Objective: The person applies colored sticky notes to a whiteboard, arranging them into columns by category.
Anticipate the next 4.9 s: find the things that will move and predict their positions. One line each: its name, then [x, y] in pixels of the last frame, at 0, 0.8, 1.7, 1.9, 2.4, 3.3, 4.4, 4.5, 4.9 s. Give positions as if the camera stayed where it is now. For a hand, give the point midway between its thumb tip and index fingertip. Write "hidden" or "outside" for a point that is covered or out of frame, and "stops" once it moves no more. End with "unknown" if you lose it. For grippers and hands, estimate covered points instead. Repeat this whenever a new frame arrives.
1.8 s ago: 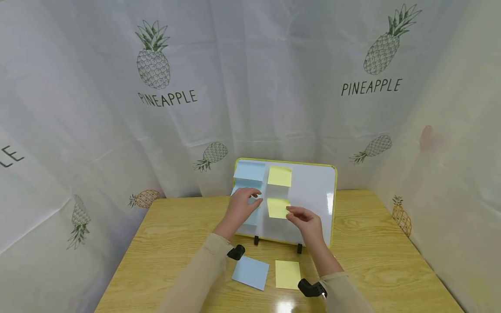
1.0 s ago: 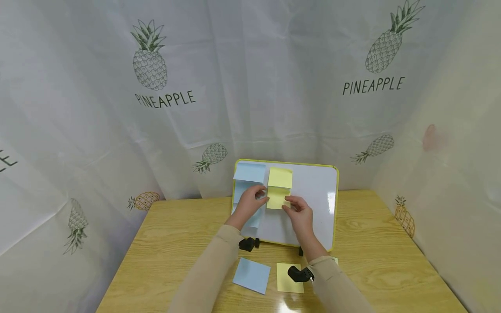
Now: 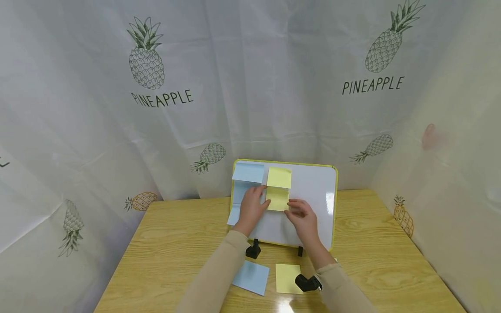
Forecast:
left hand: [270, 196] [271, 197] [276, 197] [278, 197] [287, 200] [296, 224] [284, 285] [285, 287] [285, 291]
right hand: [288, 210] [301, 235] [307, 255] [307, 258] [311, 267] [312, 275] [297, 296] stops

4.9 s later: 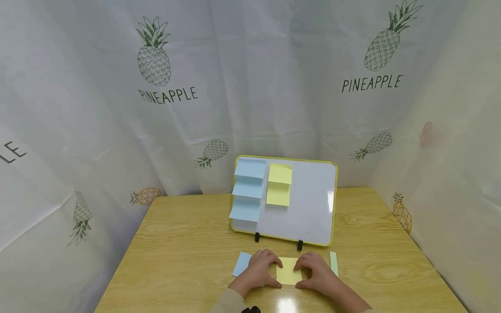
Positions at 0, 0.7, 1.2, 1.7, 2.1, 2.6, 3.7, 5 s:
yellow square sticky note: [288, 270] [288, 270] [289, 264] [291, 258] [292, 255] [292, 252] [294, 244] [283, 227]
left hand: [285, 282] [285, 279] [285, 274] [283, 269] [281, 271] [283, 276] [284, 275] [279, 238]
right hand: [297, 284] [296, 280] [297, 270] [300, 258] [302, 255] [303, 252] [306, 246] [298, 234]

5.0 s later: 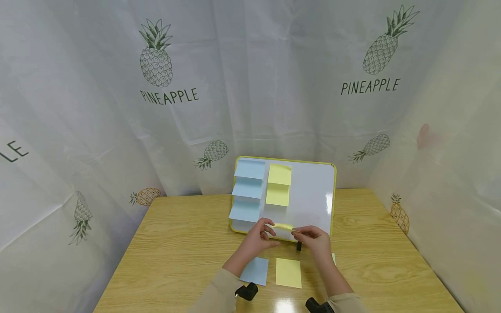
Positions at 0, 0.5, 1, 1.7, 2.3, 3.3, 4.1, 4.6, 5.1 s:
yellow square sticky note: [283, 228] [282, 222] [277, 216] stops
left hand: [279, 238] [267, 222] [264, 214] [267, 213] [268, 214] [271, 212] [282, 216] [288, 218] [300, 229]
right hand: [297, 234] [291, 231] [284, 226] [281, 224] [281, 225] [289, 232] [307, 252] [320, 258] [331, 266]

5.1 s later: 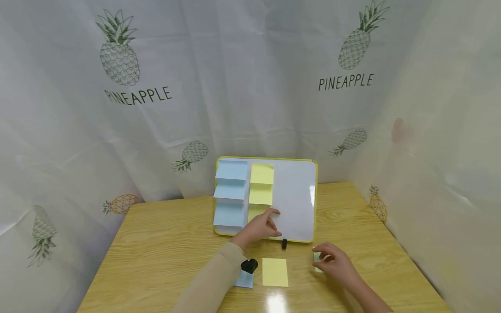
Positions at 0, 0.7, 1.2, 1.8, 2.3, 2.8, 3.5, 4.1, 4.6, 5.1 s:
narrow green sticky note: [317, 261] [317, 260] [308, 266] [300, 271] [298, 272] [299, 266] [300, 258] [299, 255] [300, 252] [301, 250]
narrow green sticky note pad: [317, 262] [317, 261] [308, 267] [299, 273] stops
left hand: [283, 227] [295, 267] [295, 279] [295, 282] [298, 282] [299, 281] stops
right hand: [315, 262] [320, 264] [310, 273] [300, 278] [299, 277] [302, 267] [303, 263] [301, 254] [302, 250] [304, 246]

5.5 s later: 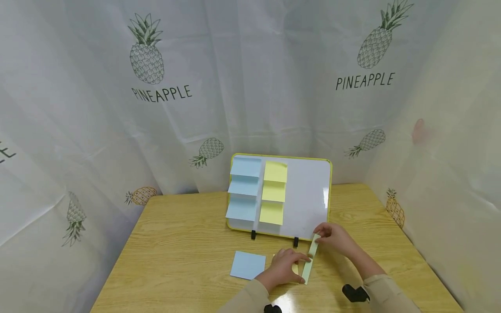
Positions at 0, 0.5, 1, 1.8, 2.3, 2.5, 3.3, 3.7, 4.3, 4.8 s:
narrow green sticky note: [314, 245] [315, 233] [311, 212] [310, 189] [303, 181] [302, 179] [298, 176] stops
left hand: [311, 277] [311, 275] [304, 245] [291, 179] [290, 173] [292, 172] [295, 175] [292, 177] [291, 172] [292, 170]
right hand: [318, 240] [322, 231] [321, 213] [311, 194] [305, 186] [304, 183] [299, 181] stops

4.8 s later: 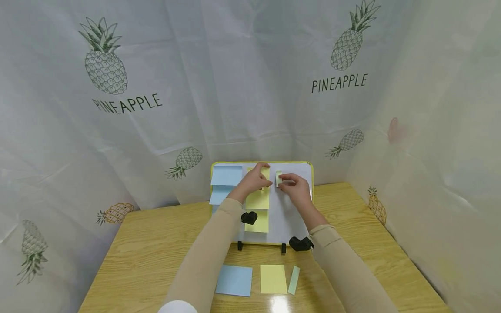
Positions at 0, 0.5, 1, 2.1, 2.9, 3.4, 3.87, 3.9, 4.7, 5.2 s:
left hand: [273, 175] [273, 175] [275, 179] [277, 177] [278, 175] [282, 175] [284, 176] [284, 176] [289, 200] [290, 236]
right hand: [280, 182] [281, 181] [280, 183] [279, 185] [287, 195] [298, 220] [301, 240] [301, 241] [306, 259] [301, 273]

